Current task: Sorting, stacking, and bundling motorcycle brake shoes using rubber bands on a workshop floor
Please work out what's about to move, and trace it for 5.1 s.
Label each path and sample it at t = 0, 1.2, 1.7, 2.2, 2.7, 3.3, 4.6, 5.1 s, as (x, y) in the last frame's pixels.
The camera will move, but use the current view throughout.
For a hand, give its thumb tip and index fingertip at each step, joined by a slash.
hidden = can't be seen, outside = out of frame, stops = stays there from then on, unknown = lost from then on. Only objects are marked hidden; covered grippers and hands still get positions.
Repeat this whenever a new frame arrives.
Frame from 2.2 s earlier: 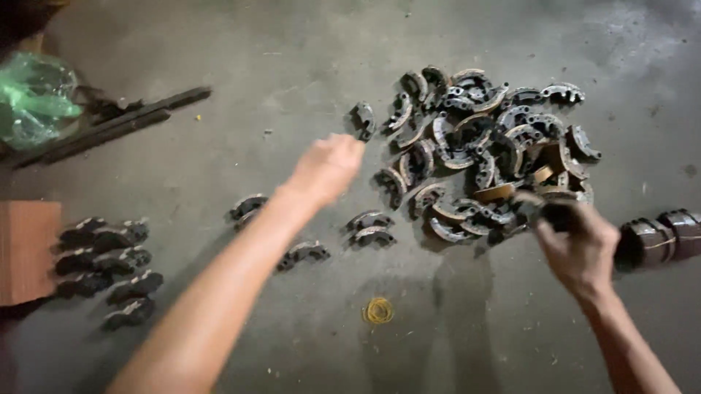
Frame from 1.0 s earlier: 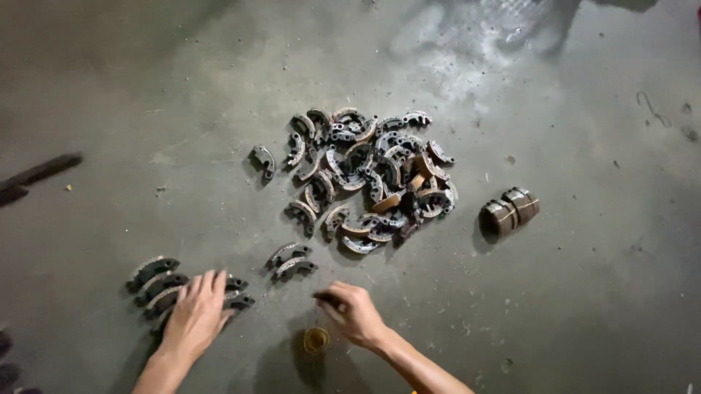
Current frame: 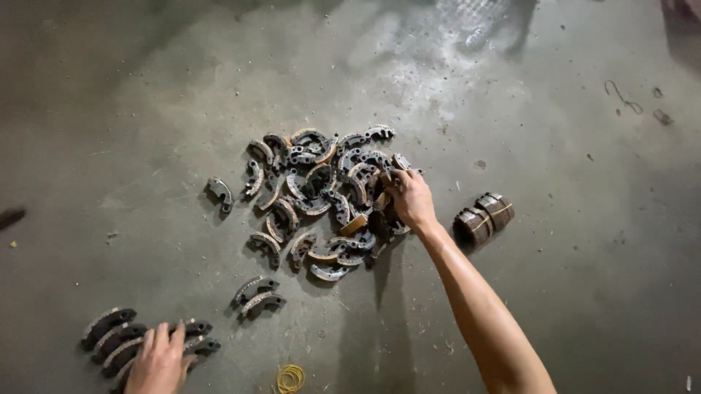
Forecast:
curved metal brake shoe: (403, 164) (349, 156) (184, 278) (166, 328) stops
curved metal brake shoe: (380, 132) (380, 132) (380, 132) (380, 132) (362, 133) (213, 212) (158, 317) (158, 317)
curved metal brake shoe: (352, 142) (352, 142) (352, 142) (352, 142) (352, 142) (352, 142) (352, 142) (341, 156)
left hand: (187, 358)/(181, 325) (178, 362)/(174, 327) (180, 356)/(139, 329) (174, 377)/(144, 329) (172, 382)/(148, 333) (181, 367)/(152, 330) (183, 364)/(151, 321) (178, 374)/(143, 327)
right hand: (389, 188)/(392, 172) (344, 167)/(356, 140) (185, 292)/(172, 275) (219, 247)/(204, 246) (368, 143)/(369, 125) (217, 236)/(215, 207) (373, 205)/(367, 199) (345, 174)/(335, 158)

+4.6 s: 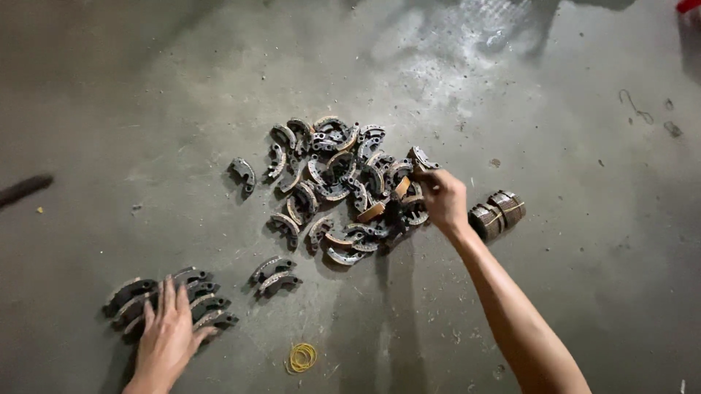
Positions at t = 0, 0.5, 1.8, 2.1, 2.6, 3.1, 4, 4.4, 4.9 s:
curved metal brake shoe: (371, 134) (379, 129) (185, 258) (180, 274) stops
curved metal brake shoe: (286, 229) (286, 229) (286, 229) (286, 229) (286, 229) (286, 229) (278, 220) (283, 188) (286, 173)
left hand: (211, 331)/(180, 287) (209, 340)/(174, 291) (216, 336)/(188, 320) (209, 334)/(180, 309) (221, 333)/(177, 300) (216, 335)/(175, 302) (218, 336)/(178, 301) (219, 338)/(177, 304) (218, 338)/(173, 303)
right hand: (419, 180)/(414, 172) (388, 148)/(379, 131) (202, 249)/(198, 245) (226, 249)/(218, 236) (274, 301)/(265, 292) (340, 256)/(336, 237) (298, 225)/(296, 205) (302, 193)/(303, 181) (391, 235)/(377, 215)

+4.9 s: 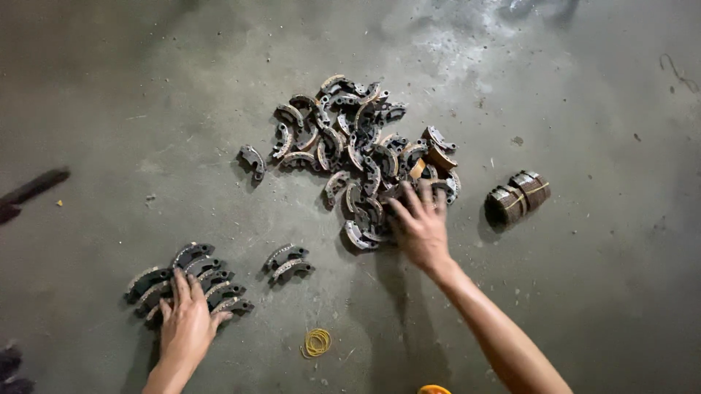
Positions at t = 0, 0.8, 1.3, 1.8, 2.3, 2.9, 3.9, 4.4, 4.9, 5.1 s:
curved metal brake shoe: hidden (412, 213) (372, 235) (334, 254) (200, 340) outside (167, 359) (166, 367) stops
left hand: (230, 314)/(189, 279) (229, 313)/(189, 277) (228, 312)/(188, 281) (226, 316)/(189, 285) (243, 363)/(226, 325) (152, 379)/(134, 367) (161, 375)/(146, 370) unknown
right hand: (401, 219)/(386, 198) (407, 220)/(407, 210) (386, 242)/(381, 231) (345, 263)/(349, 238) (254, 330)/(243, 314) (234, 338)/(229, 332) (417, 182)/(417, 170) (458, 161)/(456, 132) (454, 224)/(451, 206) (460, 207)/(462, 194)

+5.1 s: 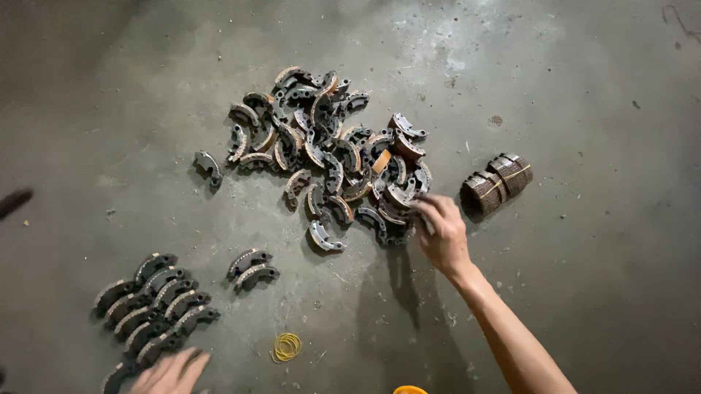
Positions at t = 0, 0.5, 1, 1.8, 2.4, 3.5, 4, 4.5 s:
curved metal brake shoe: hidden hidden (335, 185) outside (86, 367) (97, 378) stops
curved metal brake shoe: hidden hidden hidden hidden hidden (443, 200) (459, 194) (454, 193)
left hand: (198, 386)/(203, 355) (199, 380)/(201, 347) (201, 372)/(200, 345) (170, 366)/(177, 345) (115, 343)/(121, 328) (149, 365)/(119, 328) unknown
right hand: (410, 214)/(410, 202) (366, 187)/(381, 172) (347, 192)/(356, 178) (202, 362)/(199, 342) (256, 361)/(256, 344) (429, 231)/(430, 224) (450, 198)/(461, 190) (444, 202)/(457, 185)

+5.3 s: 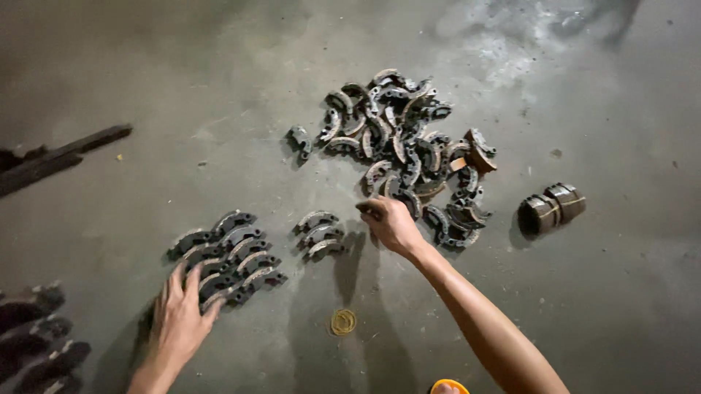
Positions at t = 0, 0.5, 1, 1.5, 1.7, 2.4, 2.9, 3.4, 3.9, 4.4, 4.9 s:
curved metal brake shoe: hidden hidden hidden (458, 212) (469, 208) (503, 160) (214, 270) (93, 263) (136, 307) stops
brake shoe with orange lining: (458, 164) (458, 164) (442, 166) (443, 181) (443, 181) hidden hidden hidden hidden hidden hidden
left hand: (221, 303)/(194, 266) (224, 311)/(187, 264) (220, 312)/(181, 270) (214, 313)/(176, 271) (213, 315)/(173, 271) (235, 299)/(197, 257) (210, 314)/(181, 298) (176, 309)/(171, 298) (164, 306)/(158, 293) (221, 289)/(187, 264) (215, 311)/(176, 263)
right hand: (365, 217)/(361, 209) (483, 188)/(478, 181) (448, 179)/(442, 164) (497, 208)/(495, 198) (468, 201)/(471, 198) (508, 163)/(496, 160) (228, 258)/(238, 263) (129, 240)/(117, 234) (136, 243)/(129, 241) (325, 128)/(322, 123) (444, 180)/(438, 172)

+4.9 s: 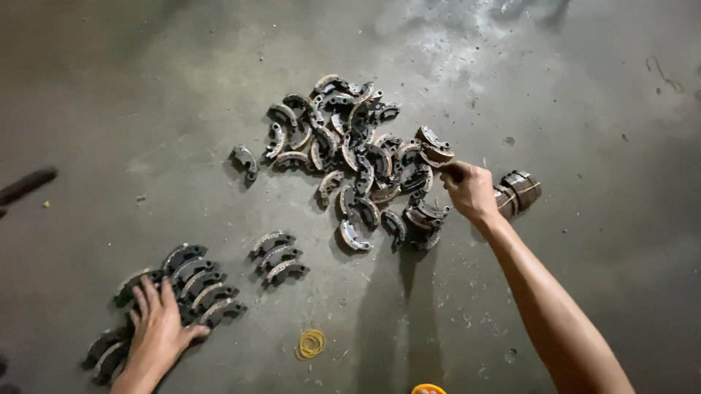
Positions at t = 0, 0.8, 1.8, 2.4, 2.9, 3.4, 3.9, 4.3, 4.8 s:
curved metal brake shoe: hidden hidden (478, 216) (493, 197) (522, 198) (499, 188) (499, 188) (499, 188) hidden
brake shoe with brown lining: (435, 158) (435, 158) (435, 158) (435, 158) (435, 158) (435, 158) (435, 158) (435, 158) (465, 161)
left hand: (211, 330)/(164, 284) (206, 336)/(155, 296) (206, 335)/(159, 288) (209, 332)/(162, 286) (208, 325)/(161, 277) (209, 328)/(162, 282) (207, 326)/(161, 280) (211, 323)/(163, 276) (207, 323)/(161, 274)
right hand: (442, 174)/(436, 167) (421, 189)/(419, 178) (426, 209)/(435, 207) (446, 195)/(454, 185) (479, 190)/(479, 182) (474, 210)/(472, 202) (436, 211)/(440, 209) (461, 189)/(459, 186) (486, 152)/(480, 154)

